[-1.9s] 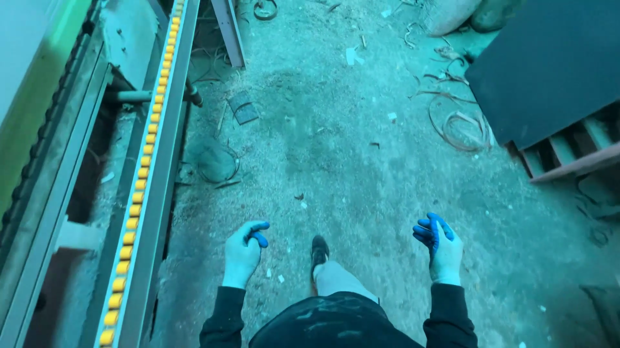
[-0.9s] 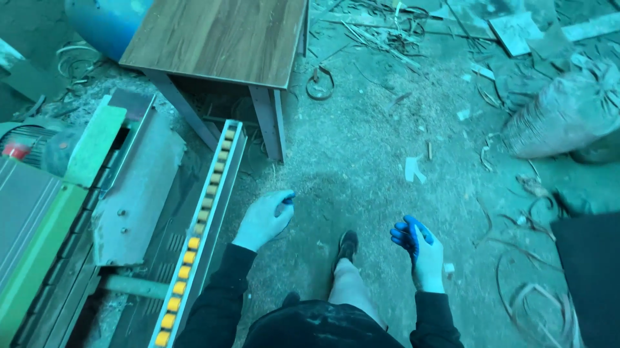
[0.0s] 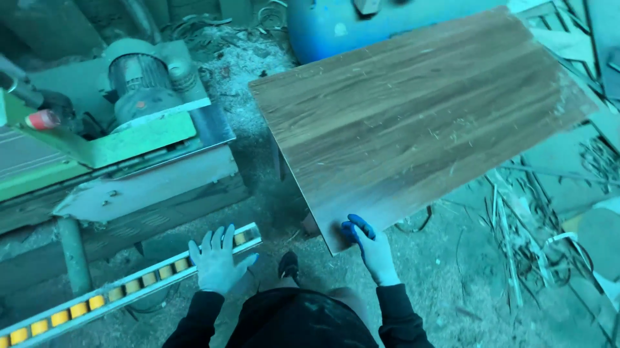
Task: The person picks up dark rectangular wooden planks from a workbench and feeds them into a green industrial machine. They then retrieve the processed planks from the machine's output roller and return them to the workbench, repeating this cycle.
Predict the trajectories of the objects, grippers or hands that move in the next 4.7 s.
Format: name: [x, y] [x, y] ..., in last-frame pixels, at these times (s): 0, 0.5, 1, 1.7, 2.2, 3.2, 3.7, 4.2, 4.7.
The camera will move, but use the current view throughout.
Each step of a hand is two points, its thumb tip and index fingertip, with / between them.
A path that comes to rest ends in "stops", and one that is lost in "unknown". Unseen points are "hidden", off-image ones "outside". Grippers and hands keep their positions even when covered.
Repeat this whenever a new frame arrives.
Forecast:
left hand: [257, 254]/[232, 227] [254, 231]/[241, 225] [267, 226]/[248, 225] stops
right hand: [354, 226]/[351, 216] [316, 186]/[307, 165] [315, 178]/[306, 163] [310, 173]/[303, 159] [311, 167]/[306, 153] stops

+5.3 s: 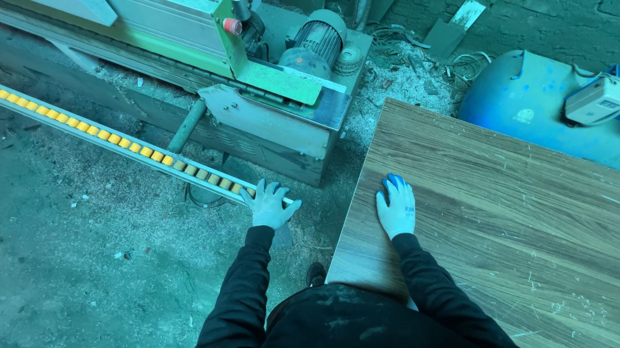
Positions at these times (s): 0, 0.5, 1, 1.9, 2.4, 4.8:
dark plank with white label and scribbles: hidden [300, 77] [325, 89] [223, 209] outside hidden
left hand: [301, 201]/[288, 191] [303, 205]/[289, 194] [306, 203]/[291, 192] [160, 343]/[164, 309] outside outside
right hand: [378, 191]/[383, 178] [341, 139]/[359, 110] [342, 117]/[355, 83] [258, 297]/[280, 260] outside outside

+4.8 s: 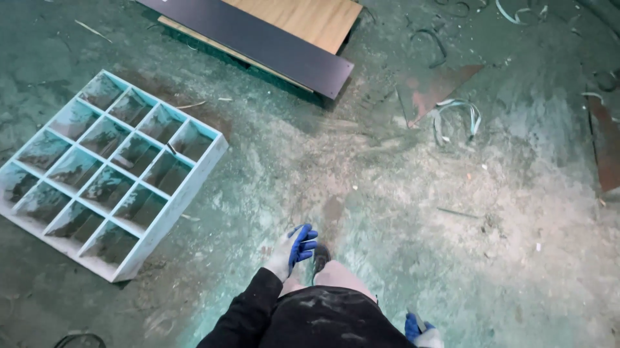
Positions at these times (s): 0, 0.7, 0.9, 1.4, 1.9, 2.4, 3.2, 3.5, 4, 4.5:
dark plank with white label and scribbles: hidden [304, 30] [294, 8] outside [178, 74] [99, 261] outside outside outside outside
left hand: [306, 224]/[310, 226] [227, 13]/[232, 21] [216, 5]/[219, 12] outside/[238, 7] [202, 58]/[199, 69] [140, 244]/[135, 246] outside outside outside outside
right hand: [422, 325]/[414, 329] [326, 40]/[325, 50] [309, 12]/[311, 20] outside [231, 39]/[227, 54] [160, 199]/[160, 210] outside outside outside outside

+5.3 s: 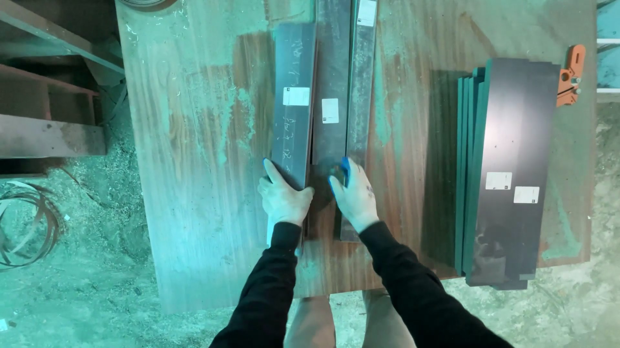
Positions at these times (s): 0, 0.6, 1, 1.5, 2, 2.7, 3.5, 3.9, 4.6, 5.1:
dark plank with white label and scribbles: [294, 108] [194, 139] [203, 148] [217, 147] [152, 246] [145, 284] [124, 240] [197, 177] [231, 143] [238, 167]
short dark plank with white label: [310, 121] [215, 152] [226, 158] [238, 162] [164, 241] [158, 279] [141, 238] [212, 180] [254, 152] [254, 168]
dusty dark plank with white label: [306, 159] [229, 156] [237, 164] [246, 170] [172, 229] [167, 264] [149, 225] [223, 171] [260, 162] [260, 172]
plain dark plank with white label: [331, 82] [297, 112] [251, 162] [256, 167] [256, 167] [241, 173] [250, 175] [264, 152] stops
long narrow dark plank: [359, 97] [359, 97] [359, 97] [357, 103] [340, 117] [340, 117] [340, 117] [360, 69] [279, 135] [293, 138]
left hand: [307, 193]/[263, 160] [263, 207]/[211, 188] [258, 209]/[205, 200] [255, 222]/[203, 203] [187, 278]/[183, 256] [186, 315]/[181, 291] [198, 301]/[165, 275] [245, 240]/[220, 218] [267, 216]/[216, 196] [372, 222]/[353, 198]
right hand: [331, 178]/[344, 162] [288, 210]/[307, 174] [273, 238]/[285, 212] [324, 190]/[362, 165] [256, 188]/[275, 158] [222, 189]/[238, 149] [247, 180]/[227, 195] [390, 147]/[446, 123] [283, 234]/[309, 219] [460, 218]/[520, 204]

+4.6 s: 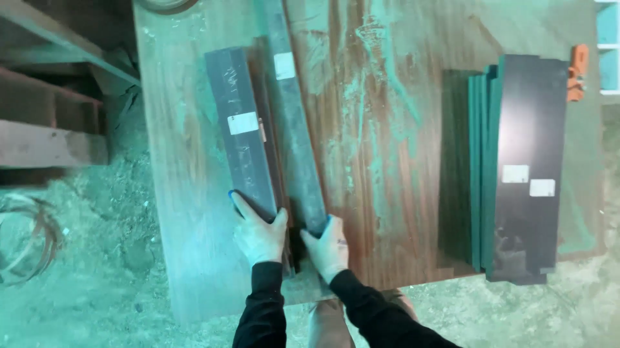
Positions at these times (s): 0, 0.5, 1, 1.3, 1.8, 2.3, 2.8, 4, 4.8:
dark plank with white label and scribbles: [246, 140] [255, 162] [255, 162] [255, 162] [255, 162] hidden hidden hidden hidden
short dark plank with white label: [268, 150] [269, 165] [269, 165] hidden hidden hidden hidden hidden hidden
long narrow dark plank: [295, 130] [309, 133] [309, 133] [309, 133] [309, 133] hidden hidden hidden hidden
wide dark plank with white label: [517, 166] [508, 160] [488, 208] [538, 281] outside outside outside outside outside
left hand: [282, 214]/[231, 194] [391, 217]/[371, 193] [508, 219]/[492, 213] [571, 277]/[528, 270] [505, 237]/[452, 213] [531, 223]/[506, 214] outside outside outside
right hand: [299, 233]/[324, 218] [477, 212]/[537, 196] [505, 278]/[553, 255] outside outside outside outside outside outside

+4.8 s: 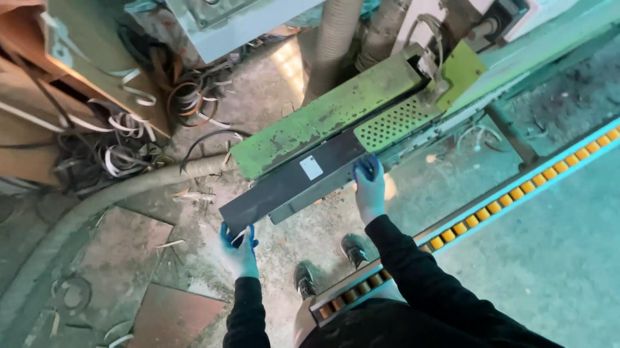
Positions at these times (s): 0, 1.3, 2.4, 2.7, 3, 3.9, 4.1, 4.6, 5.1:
wide dark plank with white label: [295, 180] [340, 143] hidden hidden hidden hidden hidden hidden hidden
left hand: [251, 225]/[225, 220] [338, 176]/[320, 157] [524, 201]/[540, 168] [589, 156]/[610, 125] outside outside outside outside outside
right hand: [354, 167]/[368, 155] [373, 182]/[406, 174] outside outside outside outside outside outside outside

